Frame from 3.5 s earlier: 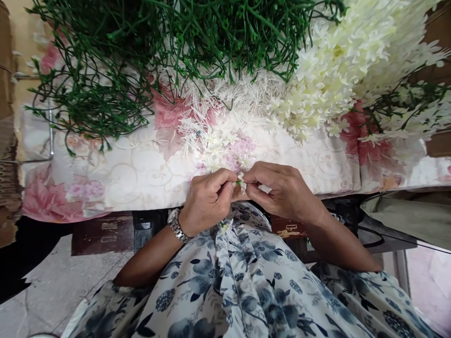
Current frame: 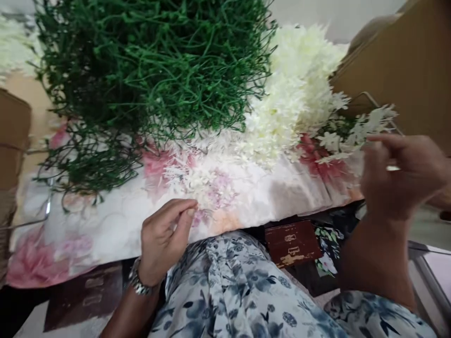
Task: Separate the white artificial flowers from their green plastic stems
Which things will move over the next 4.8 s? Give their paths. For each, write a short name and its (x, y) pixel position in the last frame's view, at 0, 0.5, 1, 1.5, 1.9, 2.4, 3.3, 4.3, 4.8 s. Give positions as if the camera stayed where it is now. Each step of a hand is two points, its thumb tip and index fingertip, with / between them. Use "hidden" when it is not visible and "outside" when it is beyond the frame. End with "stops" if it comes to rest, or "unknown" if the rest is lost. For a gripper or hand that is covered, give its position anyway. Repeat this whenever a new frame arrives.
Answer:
green plastic stem: hidden hidden hidden hidden (66, 199) (102, 205) (126, 217) (197, 229) (188, 219)
left hand: (192, 212)/(198, 205) (137, 199)/(144, 193) (87, 191)/(89, 173) (65, 194)/(72, 178) (54, 202)/(60, 187) (80, 221)/(80, 208) (120, 227)/(118, 205) (196, 232)/(196, 227) (189, 218)/(191, 215)
right hand: (371, 147)/(364, 137) (225, 202)/(218, 197) (226, 160)/(218, 151) (225, 178)/(218, 172) (197, 189)/(186, 183) (135, 191)/(124, 191) (141, 211)/(141, 211) (199, 236)/(202, 232) (240, 200)/(237, 191)

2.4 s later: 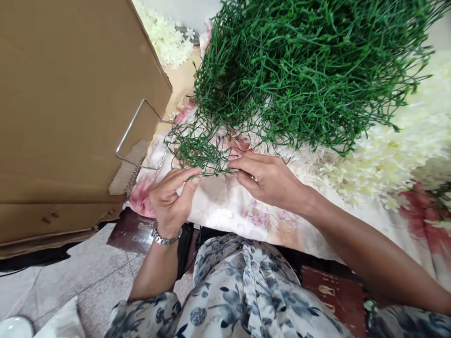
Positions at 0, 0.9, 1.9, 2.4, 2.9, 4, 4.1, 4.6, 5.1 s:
green plastic stem: (215, 174) (238, 190) (276, 227) (272, 214) (277, 217) (281, 223) (282, 224) (284, 227) (284, 227)
small white artificial flower: hidden hidden hidden hidden (304, 208) (288, 225) stops
left hand: (201, 180)/(205, 170) (233, 197)/(244, 179) (274, 229)/(276, 225) (274, 214)/(275, 212) (277, 217)/(278, 216) (278, 223)/(284, 226) (278, 223)/(285, 226) (276, 226)/(289, 227) (276, 227)/(288, 228)
right hand: (239, 172)/(227, 169) (251, 191)/(242, 190) (282, 235)/(279, 232) (320, 221)/(319, 210) (314, 212)/(306, 212) (297, 231)/(292, 230) (296, 233)/(291, 229) (295, 236)/(289, 231) (293, 233)/(290, 231)

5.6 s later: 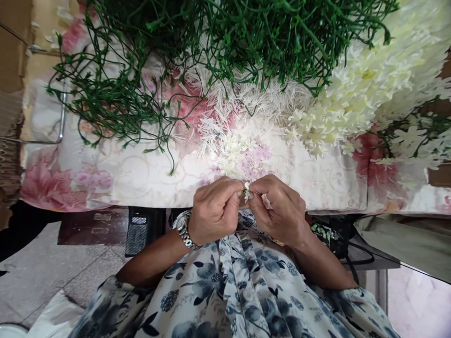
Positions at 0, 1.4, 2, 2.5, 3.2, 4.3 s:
green plastic stem: (242, 192) (241, 182) (217, 210) (227, 202) (203, 183) (225, 196)
small white artificial flower: (247, 191) (247, 181) (223, 168) (184, 211) (172, 187) (211, 198)
small white artificial flower: hidden hidden hidden hidden (220, 166) (237, 194)
left hand: (238, 192)/(246, 193) (238, 184)/(241, 192) (219, 171)/(215, 172) (228, 205)/(223, 195) (211, 183)/(215, 185) (227, 198)/(233, 198)
right hand: (253, 193)/(250, 194) (256, 182)/(249, 183) (259, 209)/(259, 187) (249, 206)/(235, 208) (229, 172)/(230, 178) (240, 196)/(238, 194)

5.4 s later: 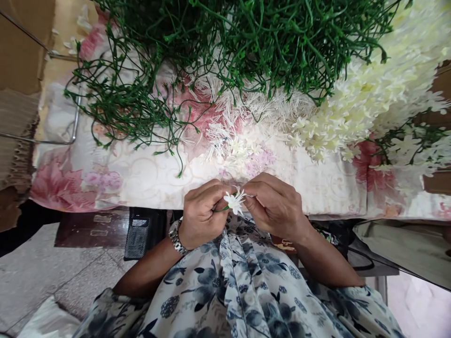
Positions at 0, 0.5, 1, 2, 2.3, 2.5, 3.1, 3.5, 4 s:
green plastic stem: (225, 207) (225, 203) (221, 198) (231, 191) (231, 190) (231, 191) (236, 192) (246, 196) (240, 194)
small white artificial flower: (235, 202) (236, 196) (231, 190) (238, 184) (239, 185) (239, 185) (227, 194) (241, 214) (229, 198)
small white artificial flower: hidden hidden (243, 195) (244, 195) (243, 196) (244, 197) (249, 192) stops
left hand: (225, 199)/(239, 200) (223, 197)/(233, 204) (231, 195)/(239, 201) (233, 193)/(236, 200) (233, 192)/(232, 201) (232, 193)/(230, 202) (235, 194)/(244, 196) (236, 201)/(252, 192) (243, 198)/(248, 200)
right hand: (248, 197)/(240, 198) (245, 195)/(238, 194) (253, 196)/(246, 198) (251, 191)/(245, 196) (250, 190)/(244, 195) (249, 189)/(247, 198) (263, 202)/(258, 192) (261, 197)/(254, 196) (258, 195)/(253, 197)

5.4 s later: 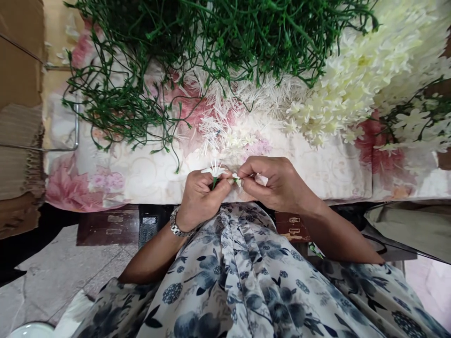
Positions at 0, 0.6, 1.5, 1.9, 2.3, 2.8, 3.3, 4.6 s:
green plastic stem: (215, 182) (220, 182) (224, 184) (240, 183) hidden hidden hidden hidden
small white artificial flower: (215, 171) (221, 173) (224, 175) (229, 179) hidden hidden hidden hidden
green plastic stem: hidden hidden hidden hidden hidden hidden (166, 152) (243, 175)
left hand: (233, 180)/(229, 190) (232, 180)/(231, 194) (234, 183)/(238, 189) (240, 187)/(242, 185) (250, 192)/(253, 173) unknown
right hand: (247, 179)/(243, 183) (244, 181)/(240, 185) (248, 180)/(243, 183) (254, 181)/(249, 183) outside outside unknown

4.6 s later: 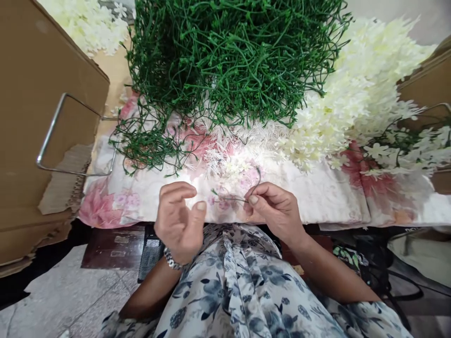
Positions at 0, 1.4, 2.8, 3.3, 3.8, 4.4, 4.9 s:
green plastic stem: (238, 197) (217, 193) (233, 207) (236, 216) (238, 219) (242, 221) (238, 216)
small white artificial flower: hidden (246, 168) (255, 204) (251, 206) (248, 206) stops
left hand: (206, 202)/(203, 192) (232, 193)/(233, 194) (240, 205)/(252, 203) (241, 211)/(248, 219) (237, 213)/(238, 223) (235, 216)/(238, 223) (238, 212)/(243, 217)
right hand: (249, 199)/(249, 202) (256, 166)/(256, 171) (258, 204)/(256, 208) (259, 207)/(253, 209) (255, 208)/(249, 210) stops

